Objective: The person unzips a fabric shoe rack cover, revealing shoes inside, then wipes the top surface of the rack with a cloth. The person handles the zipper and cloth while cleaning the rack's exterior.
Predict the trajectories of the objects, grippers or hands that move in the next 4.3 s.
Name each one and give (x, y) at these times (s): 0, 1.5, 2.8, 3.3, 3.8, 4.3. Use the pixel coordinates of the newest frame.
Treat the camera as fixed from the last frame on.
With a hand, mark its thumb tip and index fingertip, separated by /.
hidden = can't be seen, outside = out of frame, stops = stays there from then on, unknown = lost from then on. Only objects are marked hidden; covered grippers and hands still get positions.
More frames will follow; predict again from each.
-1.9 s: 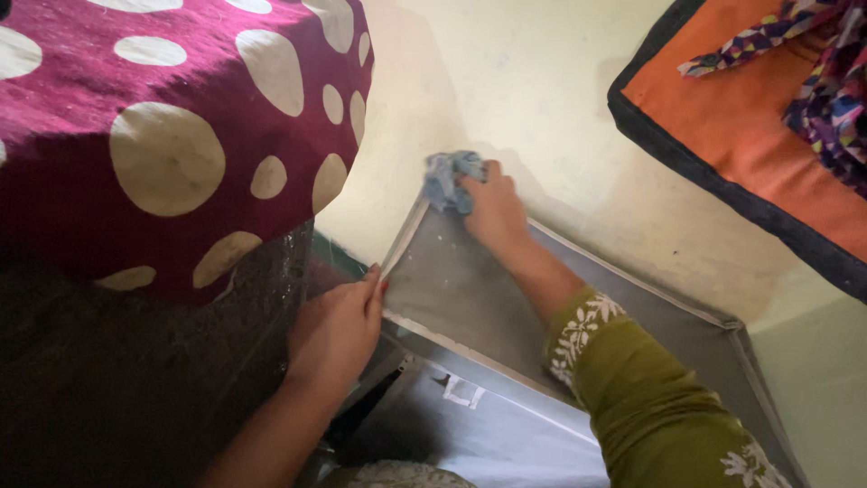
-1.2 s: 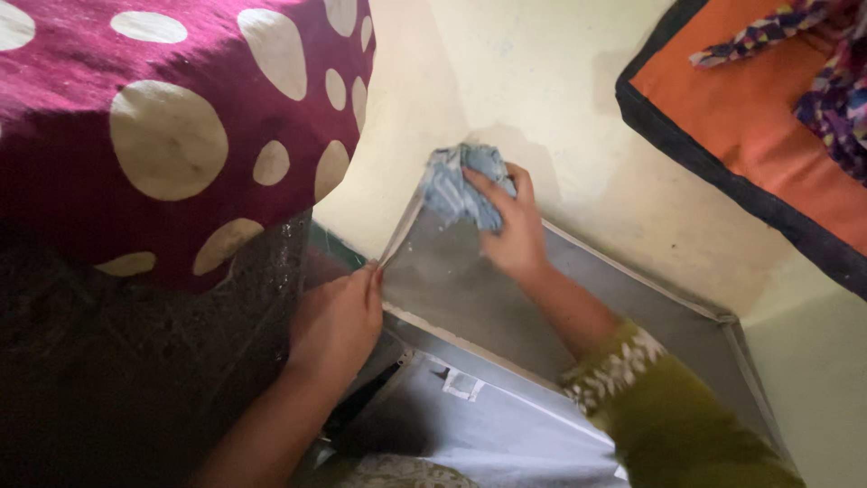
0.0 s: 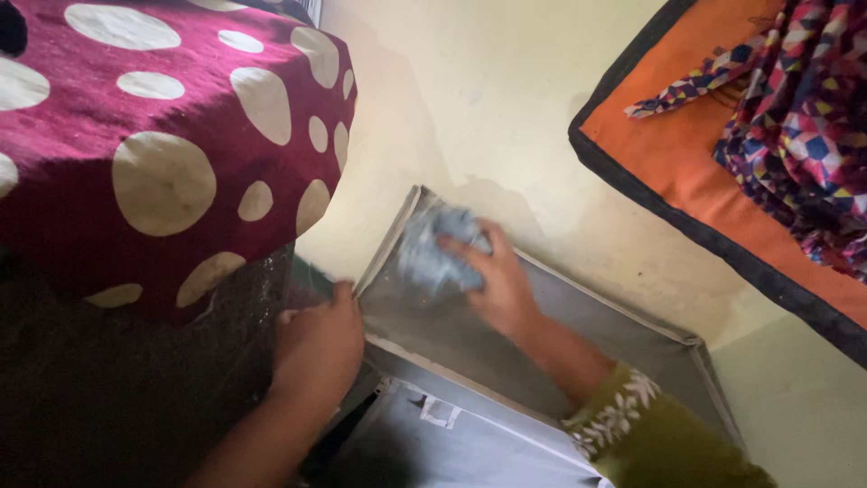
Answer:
crumpled blue-grey cloth: (442, 248) (437, 245) (506, 272) (523, 314) (511, 321) (459, 312)
left hand: (350, 306)/(343, 291) (380, 278)/(398, 244) (384, 278)/(395, 250) (391, 287)/(402, 250) stops
right hand: (469, 296)/(442, 245) (467, 275)/(440, 242) (510, 283)/(506, 274) (517, 331)/(519, 301) (517, 351)/(510, 321) (478, 355)/(472, 313)

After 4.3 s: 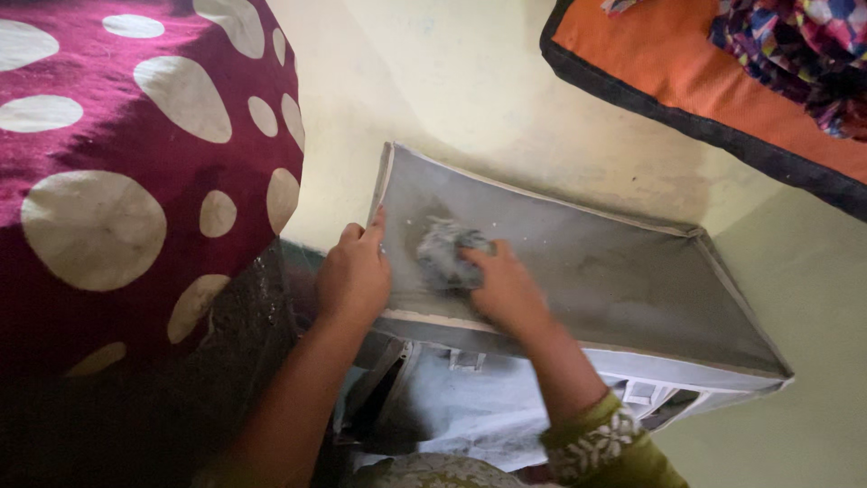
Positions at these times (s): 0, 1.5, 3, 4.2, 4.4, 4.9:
crumpled blue-grey cloth: (451, 255) (476, 229) (450, 239) (445, 214) (520, 209) (522, 225)
right hand: (479, 291)/(464, 253) (491, 278)/(483, 220) (483, 278)/(459, 239) (466, 246)/(455, 210) (512, 239)/(518, 204) (530, 250)/(526, 228)

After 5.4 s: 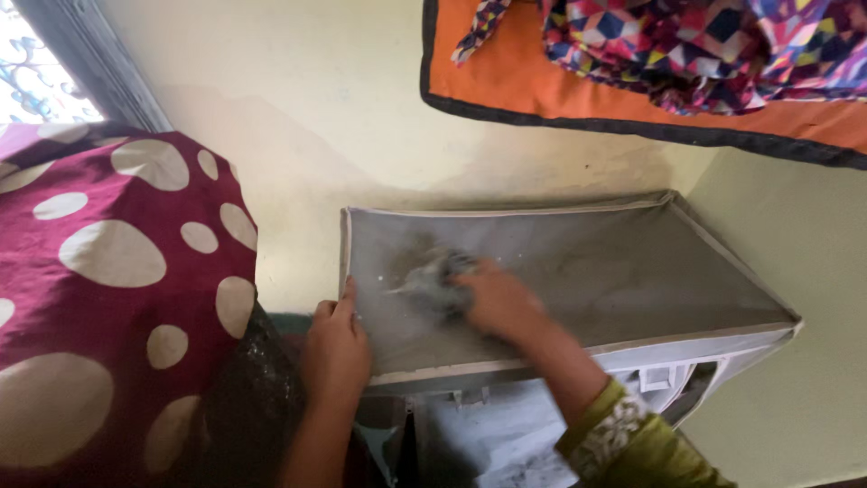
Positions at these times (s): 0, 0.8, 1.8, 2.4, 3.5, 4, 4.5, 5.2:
crumpled blue-grey cloth: (439, 282) (533, 270) (420, 316) (612, 267) (556, 342) (758, 323) (716, 335) (709, 328)
left hand: (354, 318)/(348, 279) (359, 318)/(352, 278) (352, 318)/(349, 281) (354, 318)/(351, 279) (502, 338)/(495, 319) (564, 360)/(552, 354) (556, 345)/(535, 356) (554, 347)/(533, 356)
right hand: (468, 314)/(452, 282) (545, 290)/(538, 270) (469, 339)/(434, 299) (627, 302)/(617, 257) (601, 387)/(562, 328) (742, 367)/(766, 315) (730, 374)/(727, 324) (729, 369)/(719, 327)

